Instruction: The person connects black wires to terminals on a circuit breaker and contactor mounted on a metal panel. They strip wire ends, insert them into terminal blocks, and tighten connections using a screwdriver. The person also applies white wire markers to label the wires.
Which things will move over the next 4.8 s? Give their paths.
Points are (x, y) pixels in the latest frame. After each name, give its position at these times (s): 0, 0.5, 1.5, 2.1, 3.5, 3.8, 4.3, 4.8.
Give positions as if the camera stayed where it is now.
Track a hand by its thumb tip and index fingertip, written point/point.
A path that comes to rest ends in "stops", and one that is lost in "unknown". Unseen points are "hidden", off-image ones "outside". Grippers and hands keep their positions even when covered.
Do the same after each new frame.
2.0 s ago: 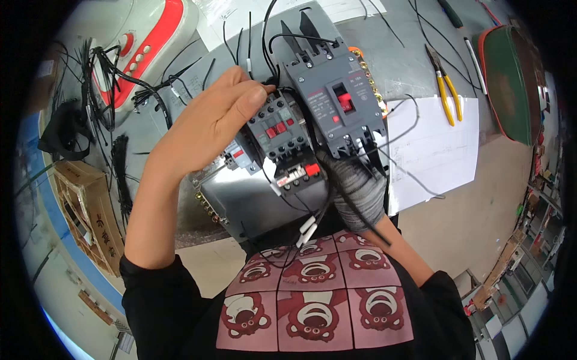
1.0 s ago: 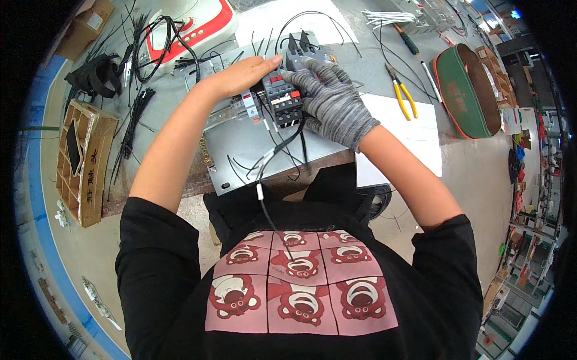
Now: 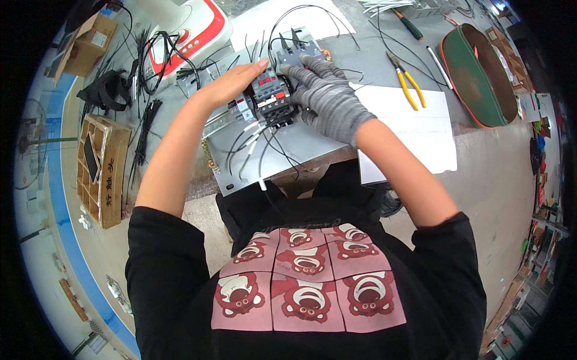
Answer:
black wire bundle with white markers: (267, 128) (267, 128) (278, 108) (284, 115) (279, 135) stops
thin black wire: hidden hidden hidden hidden (311, 74) (311, 62) (306, 50) (268, 69)
left hand: (267, 61)/(263, 72) (266, 143)/(292, 135) (294, 110)/(292, 100) (292, 119)/(274, 106) (327, 15)/(335, 26) (310, 22)/(319, 28) (302, 87)/(298, 86) (276, 75)/(269, 80)
right hand: (304, 104)/(292, 91) (349, 128)/(352, 112) (329, 117)/(328, 104) (298, 91)/(289, 86) (325, 2)/(327, 3) (307, 2)/outside outside (308, 96)/(315, 79)

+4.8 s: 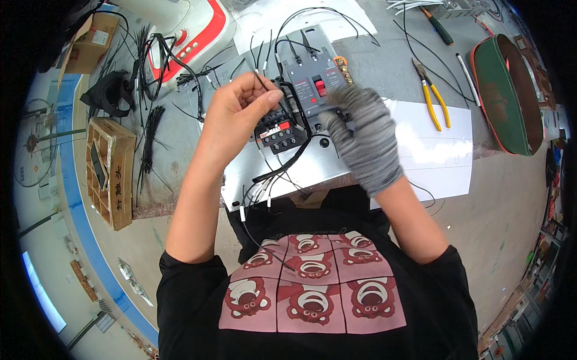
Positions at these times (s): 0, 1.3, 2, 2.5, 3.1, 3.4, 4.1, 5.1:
short black wire with white marker: (280, 40) (280, 40) (280, 40) (277, 47) (261, 44) (255, 51) (259, 41) (269, 41)
pair of long black wires: (298, 13) (298, 13) (298, 13) (290, 14) (264, 9) stops
thin black wire: (270, 92) (306, 47) (330, 64) stops
left hand: (281, 94)/(273, 100) (267, 88)/(281, 82) (272, 92)/(285, 86) (281, 76)/(284, 63) (279, 74)/(275, 72) (271, 78)/(267, 76) (269, 57)/(275, 52) (272, 53)/(271, 53)
right hand: (318, 120)/(327, 99) (296, 64)/(301, 60) (312, 143)/(304, 118) (310, 133)/(300, 100) (310, 133)/(298, 102) (310, 135)/(299, 107) (308, 136)/(297, 107) (310, 136)/(300, 110)

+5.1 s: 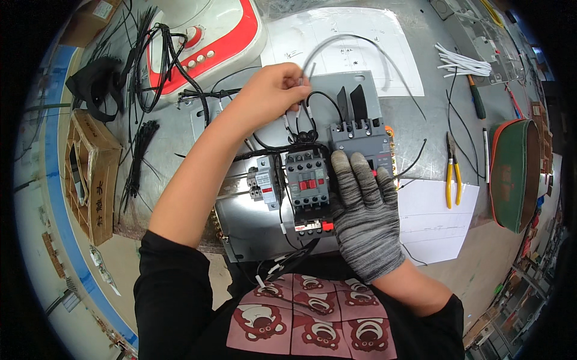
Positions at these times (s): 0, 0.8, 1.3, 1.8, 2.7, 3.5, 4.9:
short black wire with white marker: (317, 93) (317, 93) (317, 93) (317, 93) hidden (304, 100) (332, 108)
pair of long black wires: (323, 43) (333, 51) (316, 40) (319, 31) (305, 25) (307, 36) (320, 38)
left hand: (307, 93)/(306, 92) (318, 106)/(314, 90) (316, 98)/(314, 88) (297, 97)/(294, 78) (295, 108)/(306, 99) (306, 117)/(302, 107) (323, 115)/(325, 106)

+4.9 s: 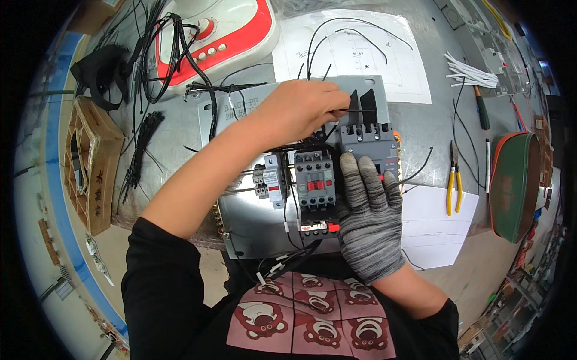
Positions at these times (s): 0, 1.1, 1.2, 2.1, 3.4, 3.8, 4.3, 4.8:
short black wire with white marker: (343, 110) (347, 109) (344, 106) (343, 105) (335, 99) stops
pair of long black wires: (318, 34) (318, 34) (318, 34) (318, 34) (318, 34) (348, 46) (345, 39) (339, 29)
left hand: (333, 117)/(336, 108) (336, 106)/(342, 101) (332, 102)/(340, 100) (344, 112)/(341, 102) (299, 95)/(302, 78) (337, 79)/(339, 68) (342, 69)/(334, 49) (346, 31)/(343, 36)

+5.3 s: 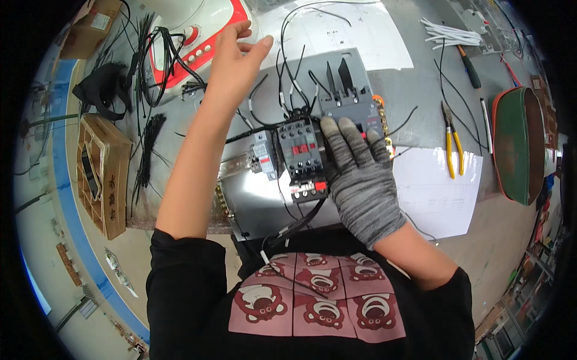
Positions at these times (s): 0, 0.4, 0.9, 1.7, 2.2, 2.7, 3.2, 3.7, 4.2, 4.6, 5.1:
black wire bundle with white markers: (305, 221) (305, 221) (305, 221) (305, 221) (305, 221) (311, 212) (313, 209) (315, 206) (318, 203) stops
thin black wire: (397, 130) (390, 131) (307, 110) (309, 103) (343, 130) stops
left hand: (261, 32)/(253, 26) (345, 161)/(349, 140) (300, 133)/(302, 118) (304, 140)/(293, 137) (298, 185)/(294, 184) (313, 225)/(317, 198) (312, 208)/(320, 189) (313, 207)/(318, 188) (312, 212)/(321, 192) (315, 209)/(321, 189) (302, 209)/(310, 194)
right hand: (331, 172)/(323, 141) (330, 164)/(323, 136) (329, 164)/(321, 131) (331, 162)/(322, 134) (389, 203)/(390, 193) (380, 170)/(383, 162) (383, 153)/(390, 145) (383, 149)/(392, 137) (384, 153)/(388, 140) (364, 227)/(360, 213) (334, 192)/(331, 169)

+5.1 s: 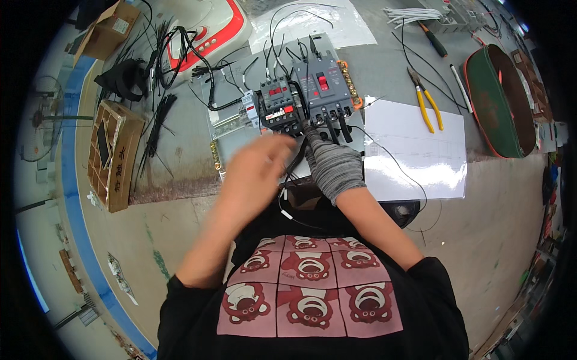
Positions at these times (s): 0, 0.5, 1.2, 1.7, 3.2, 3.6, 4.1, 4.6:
black wire bundle with white markers: (298, 155) (293, 163) (287, 159) (289, 156) (289, 162) (281, 145) (293, 107) (282, 125)
left hand: (280, 151)/(288, 141) (293, 74)/(289, 86) (300, 89)/(284, 90) (299, 80)/(289, 89) (269, 149)/(268, 144) (285, 149)/(287, 138) (290, 121)/(290, 114) (279, 128)/(282, 118)

